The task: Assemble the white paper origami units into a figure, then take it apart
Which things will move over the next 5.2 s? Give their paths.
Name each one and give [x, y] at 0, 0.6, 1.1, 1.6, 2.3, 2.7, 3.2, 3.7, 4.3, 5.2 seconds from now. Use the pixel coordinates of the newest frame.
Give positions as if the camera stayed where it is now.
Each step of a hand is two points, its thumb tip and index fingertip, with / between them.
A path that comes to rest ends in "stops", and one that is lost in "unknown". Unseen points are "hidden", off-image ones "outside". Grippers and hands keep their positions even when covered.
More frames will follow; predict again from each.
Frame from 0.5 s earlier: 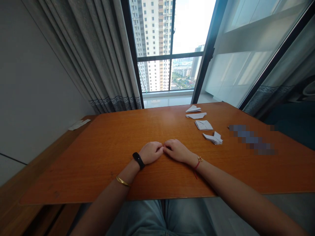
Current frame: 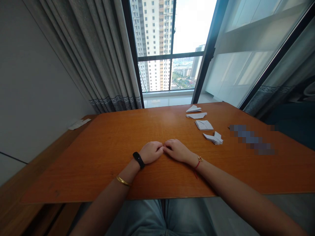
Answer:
white triangular origami units: [194, 109] [194, 109] [194, 109] [194, 109] [194, 109] [191, 109] [191, 110] [191, 110] [161, 143] hidden
long white origami units: [197, 115] [197, 115] [197, 115] [197, 115] [183, 115] [187, 134] [187, 144] [188, 147] [188, 147] [175, 162]
white square origami units: [204, 125] [204, 125] [204, 125] [204, 125] [204, 125] [204, 125] [204, 125] [204, 125] [190, 130] [168, 139]
left hand: [163, 148]/[162, 153] [163, 148]/[162, 153] [162, 148]/[162, 152] [162, 144]/[161, 148] [159, 146]/[158, 148] [162, 147]/[162, 142] [165, 155]/[162, 138] [166, 154]/[162, 137] [168, 157]/[163, 133] [165, 142]/[166, 129]
right hand: [163, 148]/[166, 152] [163, 148]/[165, 151] [163, 148]/[165, 151] [170, 133]/[171, 135] [178, 121]/[181, 122] [188, 108]/[193, 103] [172, 127]/[171, 128] [185, 111]/[188, 111] unknown

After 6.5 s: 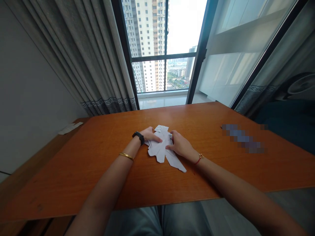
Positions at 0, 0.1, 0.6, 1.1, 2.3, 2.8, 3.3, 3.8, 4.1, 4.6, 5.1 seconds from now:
long white origami units: [172, 158] [172, 158] [168, 153] [166, 148] [169, 150] [163, 143] [108, 135] [99, 131] stops
white square origami units: [160, 139] [160, 139] [157, 137] [161, 131] [171, 139] [163, 134] [123, 128] [116, 127] stops
white bird-shaped origami units: hidden hidden hidden hidden [180, 130] [158, 127] [139, 124] [130, 123] [128, 123] [123, 124] [123, 124]
left hand: [160, 141]/[157, 131] [160, 143]/[157, 133] [157, 139]/[156, 130] [160, 136]/[162, 128] [173, 151]/[166, 122] [167, 142]/[164, 128] [128, 126]/[121, 120] [135, 125]/[134, 123] [132, 124]/[130, 120] [151, 146]/[148, 149] [155, 153]/[152, 155]
right hand: [166, 147]/[170, 134] [166, 146]/[169, 133] [168, 138]/[172, 128] [174, 133]/[174, 131] [182, 129]/[180, 128] [181, 128]/[179, 126] [171, 138]/[170, 134] [172, 138]/[171, 134] [169, 139]/[169, 137] [165, 145]/[168, 148] [166, 145]/[170, 150]

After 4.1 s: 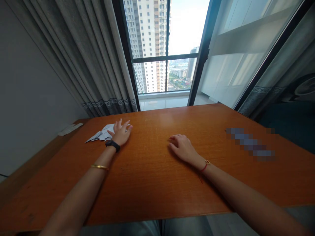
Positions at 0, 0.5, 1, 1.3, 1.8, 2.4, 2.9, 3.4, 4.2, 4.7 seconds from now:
long white origami units: [96, 136] [96, 136] [96, 136] [96, 136] [96, 136] [96, 136] [96, 136] [94, 136] [112, 138] [157, 146]
white square origami units: [110, 132] [110, 132] [110, 132] [110, 132] [110, 132] [110, 132] [110, 132] [119, 134] [133, 145] [164, 144]
white bird-shaped origami units: [128, 126] [122, 127] [122, 127] [122, 127] [122, 127] [122, 127] [122, 127] [124, 127] [142, 134] [171, 137]
left hand: [131, 126]/[130, 122] [151, 151]/[148, 154] [155, 159]/[152, 160] [154, 158]/[152, 159] [155, 159]/[153, 160] [152, 155]/[151, 157] [151, 154]/[149, 156] [126, 127]/[117, 122] [138, 134]/[132, 128] [154, 131]/[154, 126]
right hand: [170, 143]/[170, 141] [166, 149]/[170, 153] [167, 150]/[171, 155] [167, 152]/[170, 155] [166, 152]/[170, 155] [166, 154]/[169, 155] [166, 154]/[169, 155] [166, 154]/[168, 155] [166, 150]/[167, 150] [164, 156]/[161, 142]

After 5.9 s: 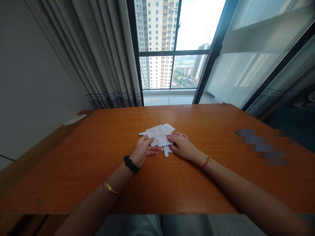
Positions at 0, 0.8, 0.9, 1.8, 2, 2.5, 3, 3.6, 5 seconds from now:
white square origami units: [158, 135] [160, 143] [160, 143] [158, 141] [158, 142] [166, 146] [167, 153] [161, 140] [143, 130]
left hand: [156, 137]/[156, 135] [157, 142]/[154, 131] [157, 142]/[154, 131] [156, 141]/[157, 133] [157, 141]/[157, 134] [155, 134]/[161, 135] [166, 149]/[171, 148] [158, 138]/[154, 129] [142, 129]/[141, 125]
right hand: [171, 145]/[165, 137] [185, 130]/[184, 130] [183, 132]/[182, 131] [185, 141]/[178, 140] [184, 141]/[177, 141] [179, 143]/[174, 144] [182, 144]/[177, 146] [183, 134]/[183, 138] [169, 130]/[173, 128]

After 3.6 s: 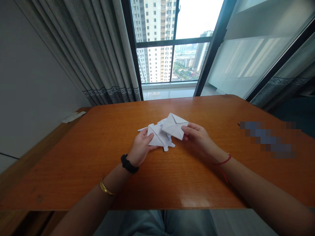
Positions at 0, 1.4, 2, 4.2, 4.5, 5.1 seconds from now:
white square origami units: [158, 136] [139, 126] [159, 133] hidden hidden [196, 107]
left hand: [156, 133]/[153, 125] [140, 125]/[139, 121] [152, 128]/[156, 126] [162, 143]/[159, 129] [163, 147]/[164, 134] [167, 145]/[166, 143]
right hand: [182, 128]/[183, 132] [169, 125]/[172, 122] [165, 136]/[169, 137] unknown

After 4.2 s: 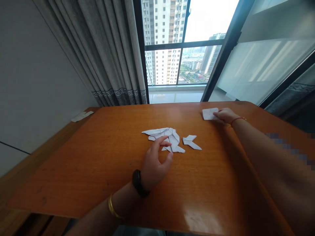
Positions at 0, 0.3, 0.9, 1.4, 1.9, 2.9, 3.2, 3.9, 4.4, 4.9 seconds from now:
white triangular origami units: hidden hidden hidden hidden hidden hidden [167, 124] [165, 130] [179, 128] [179, 128]
long white origami units: [161, 136] [161, 136] [161, 136] [161, 136] [161, 136] [161, 136] [161, 136] [161, 136] [165, 147] [170, 135]
white bird-shaped origami units: [191, 142] [191, 142] [188, 142] [172, 142] [164, 147] [143, 132] [141, 132] [144, 133] [146, 133] [149, 133]
left hand: [170, 153]/[168, 138] [171, 157]/[173, 144] [176, 155]/[174, 153] [168, 145]/[167, 146] [160, 139]/[157, 140] [145, 135]/[141, 132] [143, 134]/[140, 131] [146, 134]/[142, 131] [148, 135]/[145, 131] [151, 135]/[147, 131]

